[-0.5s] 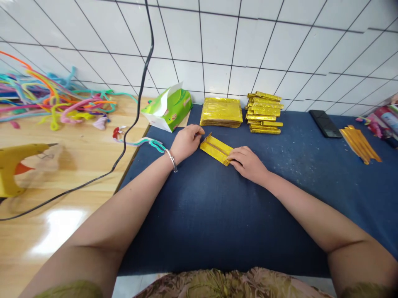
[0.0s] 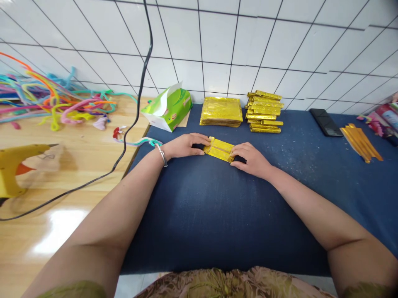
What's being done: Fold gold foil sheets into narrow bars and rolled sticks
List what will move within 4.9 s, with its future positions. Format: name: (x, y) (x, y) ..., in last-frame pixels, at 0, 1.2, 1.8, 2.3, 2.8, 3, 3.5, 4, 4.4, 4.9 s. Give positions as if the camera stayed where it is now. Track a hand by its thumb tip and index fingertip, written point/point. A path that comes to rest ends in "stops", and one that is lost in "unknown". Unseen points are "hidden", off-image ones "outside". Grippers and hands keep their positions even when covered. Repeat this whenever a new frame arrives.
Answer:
left hand: (205, 153)/(212, 145) (207, 152)/(212, 147) (207, 153)/(213, 149) (207, 154)/(210, 153) stops
right hand: (233, 165)/(230, 159) (239, 160)/(235, 157) (238, 160)/(233, 158) (240, 159)/(234, 156) (242, 152)/(237, 152) (242, 151)/(238, 151) (240, 158)/(235, 157) (238, 159)/(234, 159) (236, 159)/(233, 160) (235, 155)/(235, 159)

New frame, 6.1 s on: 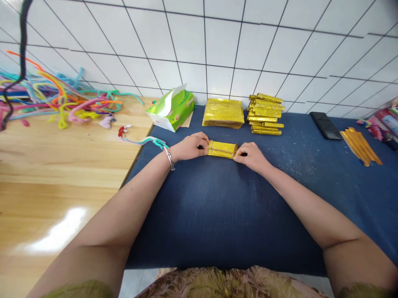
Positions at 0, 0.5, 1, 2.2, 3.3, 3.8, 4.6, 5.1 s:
left hand: (207, 152)/(207, 154) (206, 153)/(204, 153) (207, 153)/(206, 151) (205, 152)/(218, 155) (219, 164)/(226, 158) (220, 164)/(227, 157) (206, 155)/(214, 156) (205, 154)/(212, 155)
right hand: (235, 158)/(237, 160) (236, 157)/(238, 160) (236, 157)/(238, 156) (237, 156)/(230, 155) (238, 157)/(231, 156) (236, 160)/(228, 159) (242, 158)/(233, 159) (246, 157)/(236, 159)

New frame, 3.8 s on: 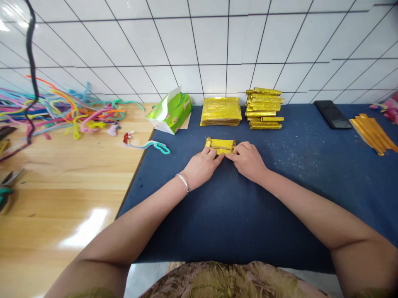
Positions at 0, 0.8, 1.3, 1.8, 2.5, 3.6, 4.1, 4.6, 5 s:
left hand: (217, 162)/(224, 155) (203, 154)/(211, 155) (202, 153)/(209, 154) (202, 151)/(209, 152) (202, 151)/(209, 151) (207, 154)/(209, 155) (207, 155)/(210, 154) (207, 157)/(209, 155) (207, 153)/(208, 153)
right hand: (233, 158)/(226, 157) (239, 155)/(230, 157) (243, 154)/(233, 156) (243, 154)/(233, 157) (235, 156)/(234, 154) (237, 156)/(234, 158) (236, 157)/(233, 157) (236, 156)/(234, 157) (236, 153)/(234, 155)

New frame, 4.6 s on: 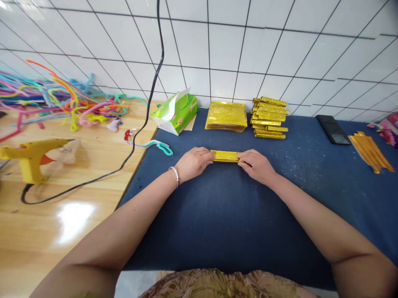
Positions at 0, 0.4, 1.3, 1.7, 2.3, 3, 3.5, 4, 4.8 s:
folded gold foil sheet: (225, 156) (226, 156) (225, 157) (225, 158) (225, 160) (227, 160) (228, 157) (227, 161) (228, 163)

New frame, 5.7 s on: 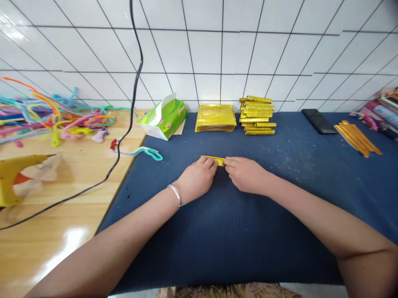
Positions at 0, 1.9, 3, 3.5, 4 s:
folded gold foil sheet: (218, 161) (222, 166) (214, 164) (220, 160) (221, 168)
left hand: (215, 173)/(218, 168) (216, 183)/(223, 165) (209, 159)/(207, 157) (210, 161)/(207, 161) (220, 179)/(218, 174)
right hand: (229, 175)/(225, 170) (198, 154)/(210, 145) (218, 176)/(223, 156) (226, 168)/(231, 150) (231, 170)/(228, 162)

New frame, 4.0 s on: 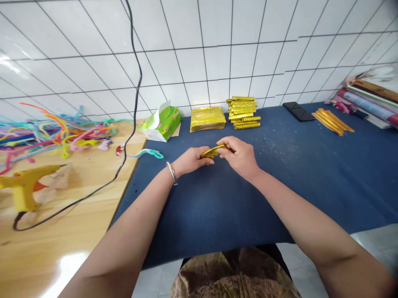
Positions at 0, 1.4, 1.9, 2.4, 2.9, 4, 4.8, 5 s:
folded gold foil sheet: (213, 151) (208, 163) (209, 168) (209, 163) (211, 160) (214, 157) (219, 151) (218, 151)
left hand: (214, 162)/(212, 160) (216, 170)/(218, 171) (219, 176)/(220, 178) (221, 171)/(221, 174) (221, 164)/(219, 171) (220, 160)/(220, 164) (214, 152)/(212, 160) (211, 150)/(209, 158)
right hand: (221, 149)/(218, 145) (219, 156)/(212, 153) (223, 164)/(212, 165) (221, 155)/(215, 157) (219, 150)/(215, 157) (216, 156)/(212, 157) (230, 141)/(230, 145) (229, 142)/(229, 145)

